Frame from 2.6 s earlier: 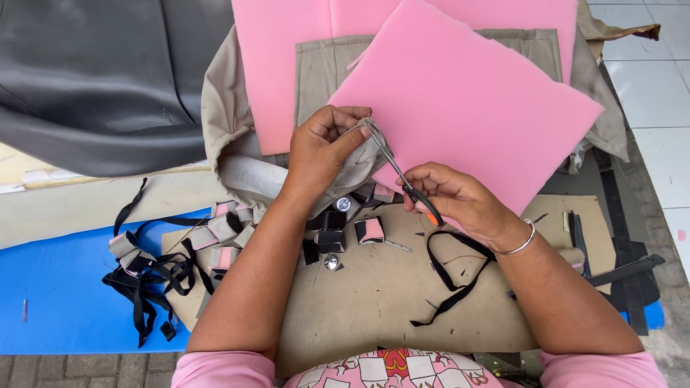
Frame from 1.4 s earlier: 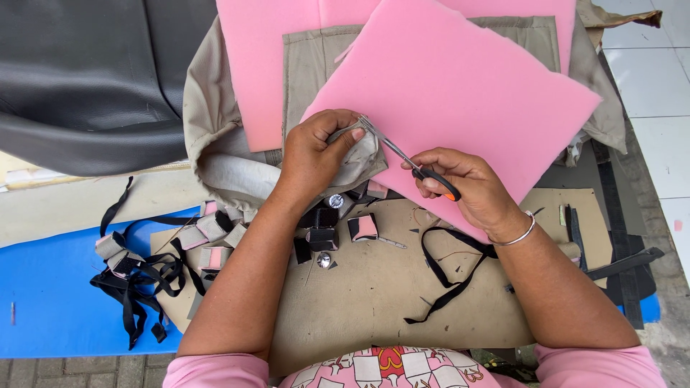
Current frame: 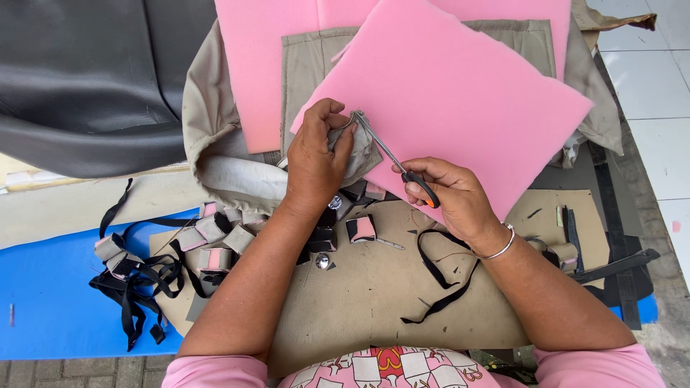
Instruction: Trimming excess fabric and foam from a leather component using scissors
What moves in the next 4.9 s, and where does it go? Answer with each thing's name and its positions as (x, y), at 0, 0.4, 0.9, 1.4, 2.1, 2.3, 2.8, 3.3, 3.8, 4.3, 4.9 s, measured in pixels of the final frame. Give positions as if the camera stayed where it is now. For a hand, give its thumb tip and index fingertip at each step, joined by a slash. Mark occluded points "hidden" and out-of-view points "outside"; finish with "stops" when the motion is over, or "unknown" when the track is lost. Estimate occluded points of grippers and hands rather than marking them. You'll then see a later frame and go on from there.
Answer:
left hand: (351, 127)/(336, 109) (350, 124)/(336, 112) (354, 128)/(344, 127) (350, 129)/(346, 123) (351, 125)/(346, 121) (350, 124)/(347, 119) (346, 118)/(342, 115) (348, 119)/(345, 116) (335, 113)/(335, 109) (338, 115)/(338, 112) (341, 118)/(343, 119)
right hand: (407, 188)/(399, 169) (413, 168)/(404, 154) (408, 196)/(396, 180) (408, 190)/(396, 177) (407, 197)/(398, 181) (406, 193)/(394, 179) (416, 186)/(399, 170) (432, 165)/(410, 162) (422, 186)/(403, 171) stops

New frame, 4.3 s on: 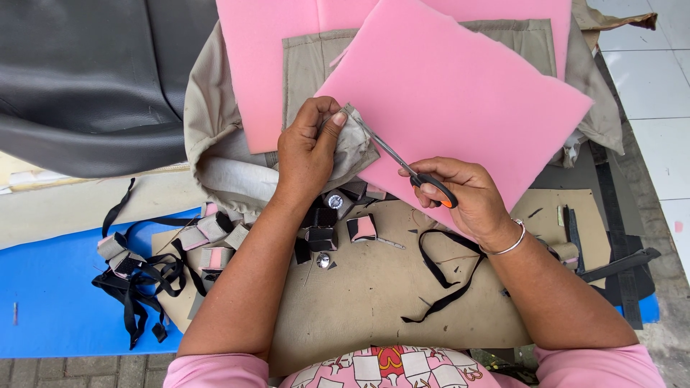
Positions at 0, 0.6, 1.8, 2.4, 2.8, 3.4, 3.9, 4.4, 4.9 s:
black and orange scissors: (411, 172) (410, 171) (410, 169) (408, 170) (406, 170) (401, 168) (401, 178) (400, 159) (393, 159)
left hand: (338, 114)/(339, 112) (342, 117)/(343, 118) (349, 119)/(348, 117) (351, 121)/(349, 120) (355, 123)/(352, 121) (351, 125)/(349, 120) (349, 123)/(345, 119) (341, 119)/(341, 115) (349, 122)/(351, 118)
right hand: (421, 188)/(407, 170) (418, 186)/(406, 169) (422, 184)/(406, 168) (420, 186)/(405, 169) (414, 186)/(401, 172) (406, 183)/(398, 170) (407, 196)/(396, 179) (406, 184)/(402, 158) (402, 181)/(397, 155)

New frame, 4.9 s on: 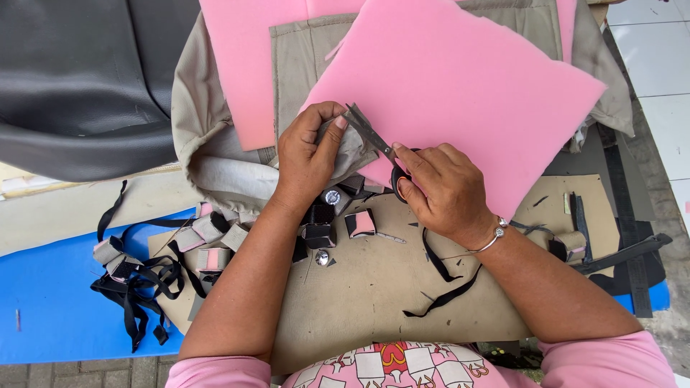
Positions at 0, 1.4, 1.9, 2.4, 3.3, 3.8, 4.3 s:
beige leather seat cover: (351, 149) (351, 150) (351, 144) (353, 147) (331, 139) (331, 136) (327, 130)
left hand: (341, 115)/(344, 111) (340, 116)/(344, 114) (338, 115)/(341, 113) (346, 119)/(343, 116) (313, 101)/(319, 102) (312, 99)/(319, 101) (303, 96)/(295, 92)

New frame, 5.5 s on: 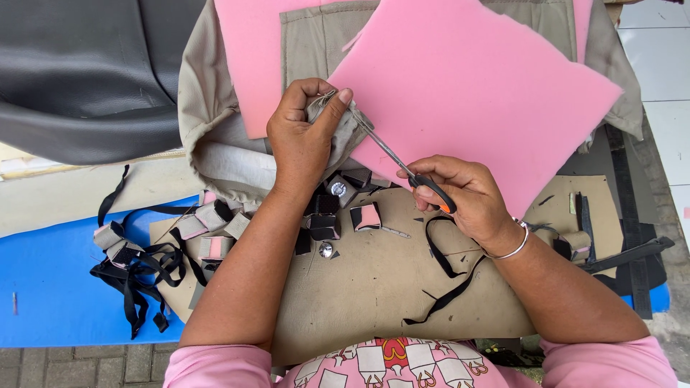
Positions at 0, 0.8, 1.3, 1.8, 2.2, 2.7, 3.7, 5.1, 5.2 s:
black and orange scissors: (408, 171) (398, 167) (413, 170) (407, 160) (406, 162) (414, 154) (408, 160) stops
beige leather seat cover: (342, 134) (329, 131) (342, 133) (348, 130) (352, 140) stops
left hand: (346, 92)/(329, 92) (328, 77)/(322, 83) (331, 84)/(327, 82) (333, 105)/(333, 83) (349, 104)/(343, 102) (349, 104)/(346, 99) (350, 106)/(352, 106) stops
right hand: (420, 190)/(406, 174) (411, 186)/(397, 167) (424, 191)/(406, 169) (413, 176)/(401, 161) (415, 175)/(400, 165) (434, 166)/(416, 151) (416, 179)/(404, 162) stops

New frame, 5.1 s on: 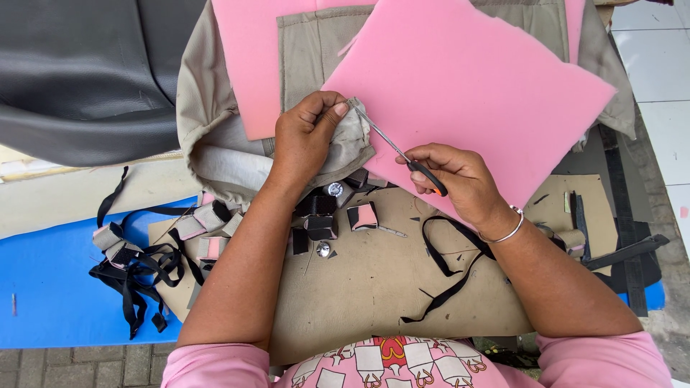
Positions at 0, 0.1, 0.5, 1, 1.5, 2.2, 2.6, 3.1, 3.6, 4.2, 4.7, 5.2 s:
black and orange scissors: (406, 160) (405, 158) (401, 161) (396, 161) (397, 154) (398, 164) (399, 165) (400, 159) (419, 140) (406, 146) (431, 135) (423, 133)
beige leather seat cover: (345, 144) (345, 143) (344, 142) (344, 143) (345, 139) (333, 124) (324, 112) (337, 116) (339, 88) (339, 89) (368, 72) (352, 90)
left hand: (344, 104)/(347, 105) (342, 103)/(345, 105) (339, 105)/(342, 106) (341, 104)/(343, 107) (336, 97)/(336, 101) (326, 98)/(324, 84) (336, 110)/(328, 78) (341, 188)/(322, 155) (313, 112)/(326, 96) (351, 150)/(335, 103) (363, 96)/(355, 111) (356, 125)/(340, 54)
right hand: (413, 175)/(403, 161) (411, 175)/(401, 160) (405, 176)/(398, 160) (399, 177)/(393, 161) (406, 169)/(395, 155) (405, 181)/(393, 169) (404, 183)/(392, 167) (401, 173)/(394, 159) (422, 157)/(411, 137) (406, 168)/(400, 145) (432, 153)/(420, 130) (425, 150)/(416, 129)

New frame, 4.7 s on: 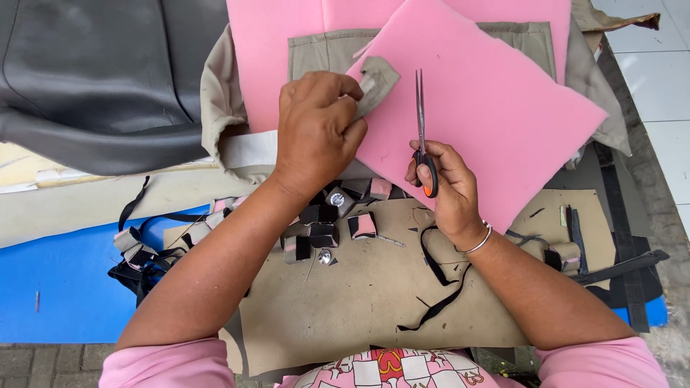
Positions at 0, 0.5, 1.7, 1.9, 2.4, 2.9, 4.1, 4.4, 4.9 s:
black and orange scissors: (423, 149) (416, 147) (408, 154) (406, 155) (387, 192) (370, 194) (387, 210) (382, 188) (402, 152)
beige leather seat cover: (364, 93) (352, 109) (362, 145) (353, 142) (345, 140) (354, 136) (345, 199) (307, 205) (318, 169)
left hand: (359, 114)/(351, 127) (355, 140)/(340, 77) (375, 174)/(354, 134) (329, 155)/(345, 144) (365, 111)/(357, 116) (382, 103)/(372, 108) (362, 255)/(363, 189) (314, 283)/(310, 263) (327, 212)/(326, 180)
right hand: (423, 166)/(413, 145) (418, 163)/(410, 144) (416, 172)/(398, 151) (412, 174)/(394, 154) (395, 206)/(382, 184) (374, 216)/(365, 190) (385, 215)/(390, 210) (392, 212)/(390, 180) (412, 176)/(411, 142)

